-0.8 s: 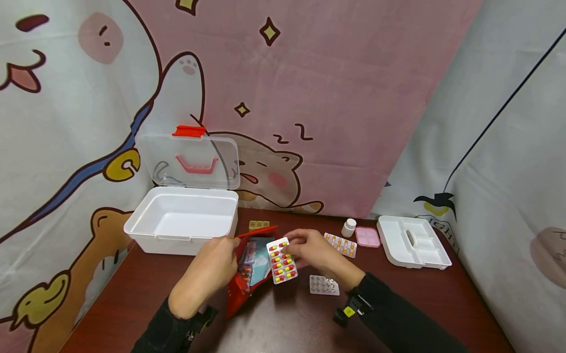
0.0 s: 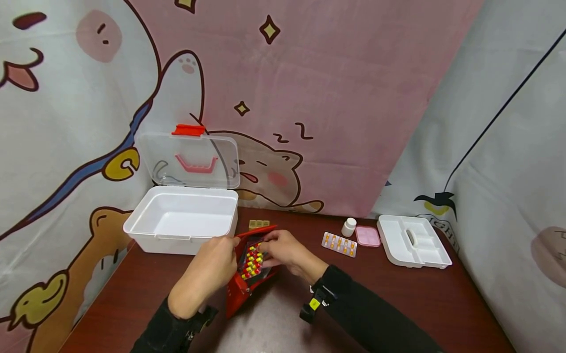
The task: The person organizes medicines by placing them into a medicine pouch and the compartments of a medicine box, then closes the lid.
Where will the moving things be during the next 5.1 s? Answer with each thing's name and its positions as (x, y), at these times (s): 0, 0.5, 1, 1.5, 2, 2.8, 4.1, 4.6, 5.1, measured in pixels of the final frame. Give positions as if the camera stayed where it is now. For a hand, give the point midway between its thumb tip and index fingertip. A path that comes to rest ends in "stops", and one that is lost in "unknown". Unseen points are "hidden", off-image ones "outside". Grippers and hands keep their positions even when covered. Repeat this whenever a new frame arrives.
right hand: (260, 247) (257, 247) (259, 248) (269, 247) (287, 238) (331, 231) (338, 247) stops

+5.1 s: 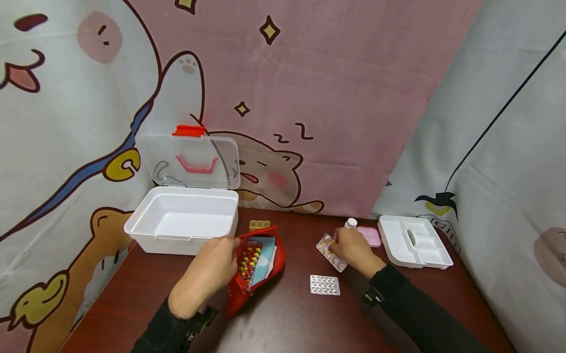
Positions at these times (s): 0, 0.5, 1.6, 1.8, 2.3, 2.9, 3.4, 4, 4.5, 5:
blister pack of orange and white capsules: (332, 252) (324, 247) (301, 241) (290, 243) (268, 253) (257, 257) (251, 259) stops
right hand: (336, 248) (330, 243) (307, 234) (296, 236) (273, 245) (265, 246) (263, 248) (279, 246) (297, 247) (311, 254)

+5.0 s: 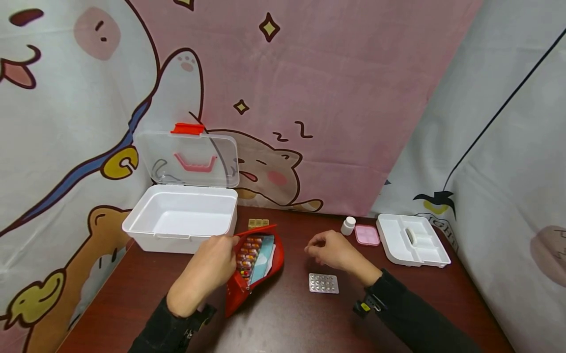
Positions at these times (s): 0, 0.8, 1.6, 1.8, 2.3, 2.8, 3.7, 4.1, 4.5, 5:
silver blister pack of round tablets: (324, 283) (323, 283) (321, 280) (324, 281) (320, 272) (293, 257) (257, 261) (251, 263) (247, 264) (246, 264)
right hand: (310, 253) (321, 282) (322, 282) (323, 283) (316, 268) (294, 250) (258, 254) (251, 257) (247, 256) (252, 255)

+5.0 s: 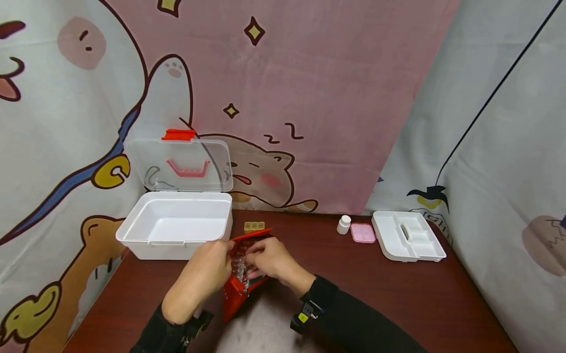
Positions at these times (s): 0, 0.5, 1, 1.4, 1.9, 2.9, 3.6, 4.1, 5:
red zippered medicine pouch: (245, 276) (248, 273) (251, 272) (250, 271) (249, 263) (249, 260) stops
left hand: (232, 254) (232, 252) (233, 253) (232, 253) (236, 246) (245, 240) (240, 260) (247, 294) (244, 295)
right hand: (247, 258) (274, 247) (283, 269) (279, 274) (271, 257) (264, 252) (258, 279) (250, 302) (252, 290)

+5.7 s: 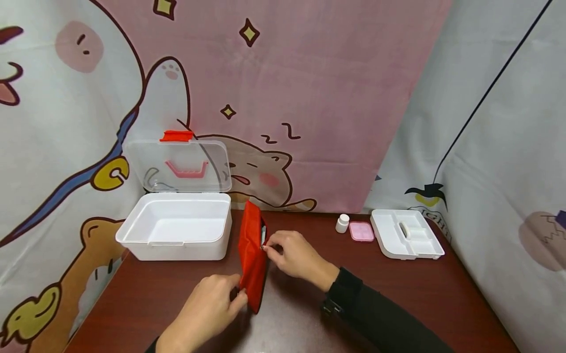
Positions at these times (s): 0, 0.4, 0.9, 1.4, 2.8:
red zippered medicine pouch: (252, 256) (260, 258) (266, 256) (266, 256) (281, 250)
left hand: (243, 298) (242, 300) (240, 297) (245, 295) (252, 253)
right hand: (269, 250) (281, 223) (287, 212) (292, 216) (312, 248)

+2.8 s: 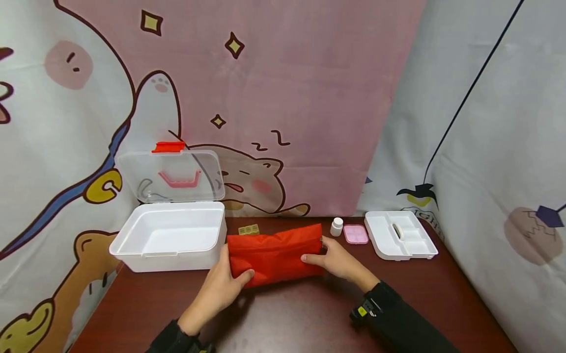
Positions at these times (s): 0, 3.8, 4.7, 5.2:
red zippered medicine pouch: (275, 255) (168, 238) (180, 239) (180, 239)
left hand: (245, 259) (157, 240) (198, 207) (265, 262)

